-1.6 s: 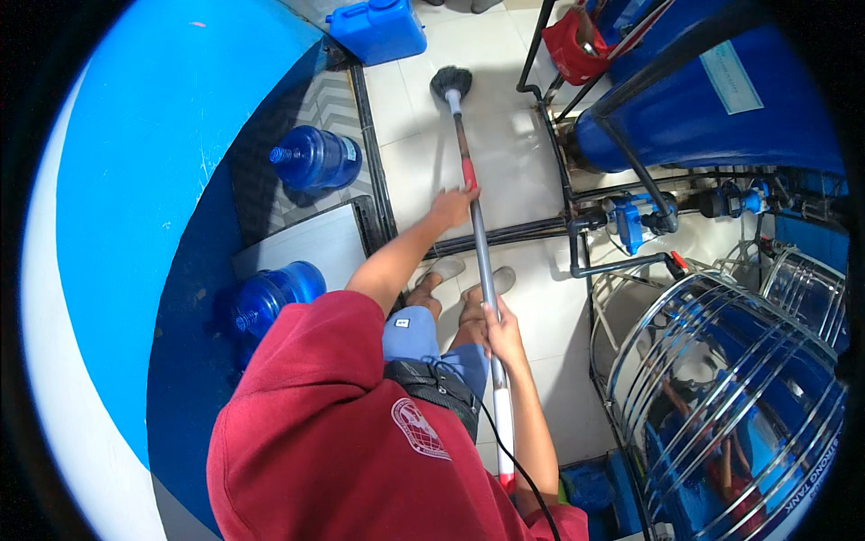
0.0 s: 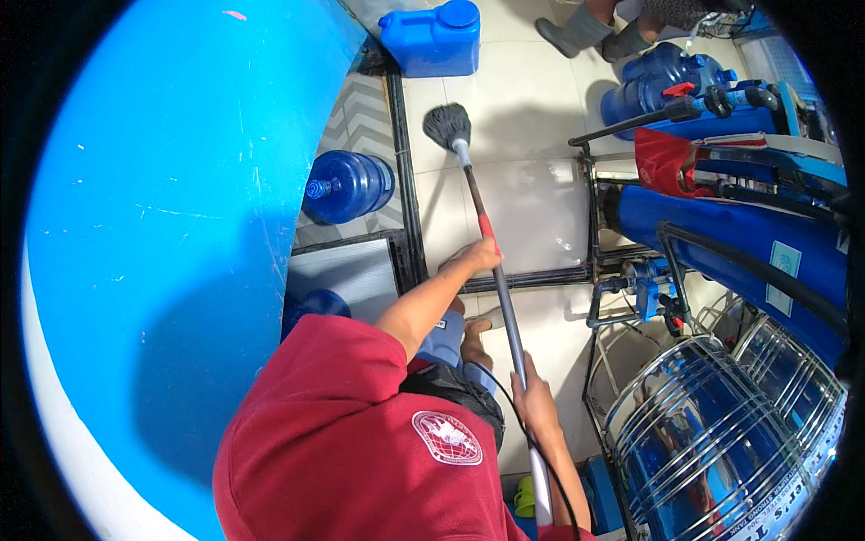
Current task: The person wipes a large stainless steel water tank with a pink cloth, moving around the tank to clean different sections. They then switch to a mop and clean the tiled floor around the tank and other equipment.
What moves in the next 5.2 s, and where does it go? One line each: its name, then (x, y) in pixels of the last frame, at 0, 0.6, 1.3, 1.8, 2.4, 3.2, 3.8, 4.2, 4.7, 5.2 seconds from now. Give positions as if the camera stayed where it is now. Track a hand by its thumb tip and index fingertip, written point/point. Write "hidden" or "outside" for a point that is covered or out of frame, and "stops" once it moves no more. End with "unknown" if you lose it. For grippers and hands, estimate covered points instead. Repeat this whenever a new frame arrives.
mop with grey and red handle: (487, 230) (522, 305) (463, 162) (511, 276) (524, 198) (523, 350) (542, 288) (563, 306) (548, 369) (551, 319)
left hand: (500, 258)/(493, 255) (539, 321)/(535, 327) (489, 194)/(465, 176) (511, 305)/(520, 303) (541, 243)/(519, 218) (528, 369)/(517, 361) (533, 305)/(524, 288) (539, 337)/(548, 330) (546, 382)/(552, 373) (570, 340)/(563, 320)
right hand: (515, 375)/(528, 352) (535, 455)/(548, 431) (505, 277)/(501, 245) (524, 417)/(525, 401) (534, 316)/(542, 299) (513, 534)/(522, 524) (521, 441)/(526, 426) (546, 447)/(550, 428) (545, 480)/(545, 464) (540, 396)/(537, 386)

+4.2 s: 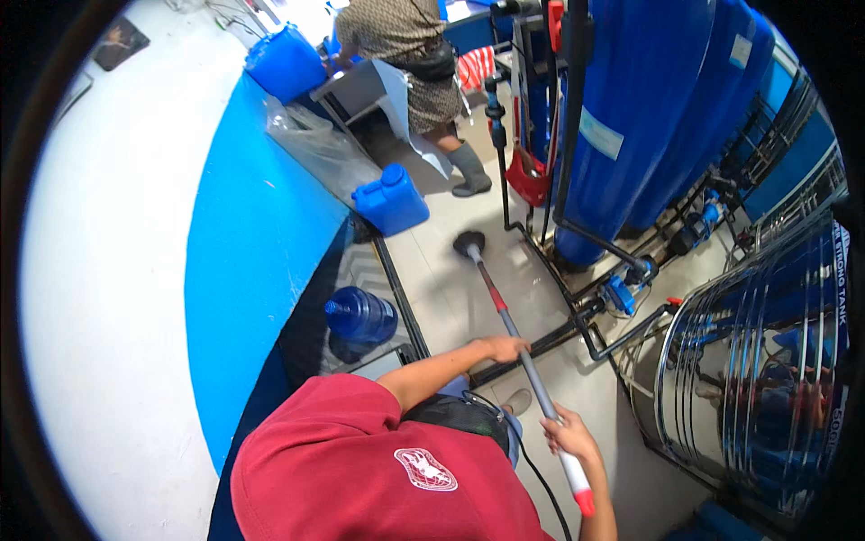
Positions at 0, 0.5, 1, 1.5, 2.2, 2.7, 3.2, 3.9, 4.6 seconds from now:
mop with grey and red handle: (499, 303) (518, 363) (481, 305) (452, 251) (469, 287) (469, 220) (461, 163) (465, 165) (446, 197)
left hand: (516, 357)/(525, 352) (539, 391)/(547, 387) (496, 307)/(498, 308) (486, 281)/(485, 288) (497, 324)/(497, 331) (486, 254)/(485, 260) (478, 209)/(479, 211) (480, 204)/(480, 211) (464, 250)/(460, 255)
right hand: (538, 424)/(539, 409) (566, 473)/(563, 460) (516, 384)/(513, 381) (471, 330)/(476, 327) (450, 380)/(474, 376) (453, 288)/(473, 287) (437, 208)/(455, 205) (415, 196)/(435, 197) (370, 252)/(402, 255)

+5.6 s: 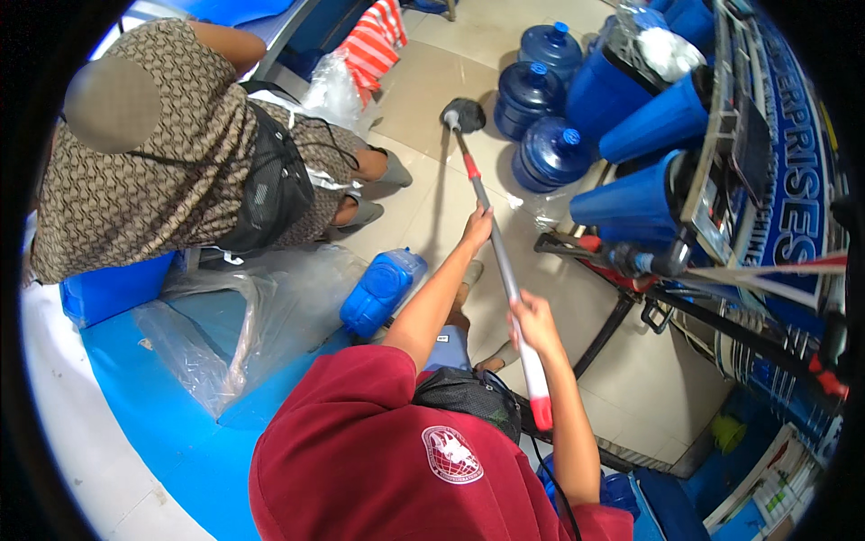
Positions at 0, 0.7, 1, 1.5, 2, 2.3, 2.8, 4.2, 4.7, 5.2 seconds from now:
mop with grey and red handle: (473, 170) (495, 269) (504, 373) (524, 374) (547, 434) (561, 447) (584, 424) (655, 442) (648, 456) (663, 435)
left hand: (490, 208)/(481, 200) (515, 292)/(508, 293) (522, 377)/(504, 383) (527, 367)/(522, 373) (553, 432)/(536, 433) (559, 454)/(550, 455) (581, 416)/(572, 409) (633, 428)/(627, 428) (625, 449)/(620, 444) (638, 427)/(630, 420)
right hand: (511, 297)/(507, 298) (518, 443)/(521, 424) outside/(521, 523) (525, 530)/(534, 510) outside outside outside/(596, 529) outside/(648, 538) outside (650, 540)/(659, 530)

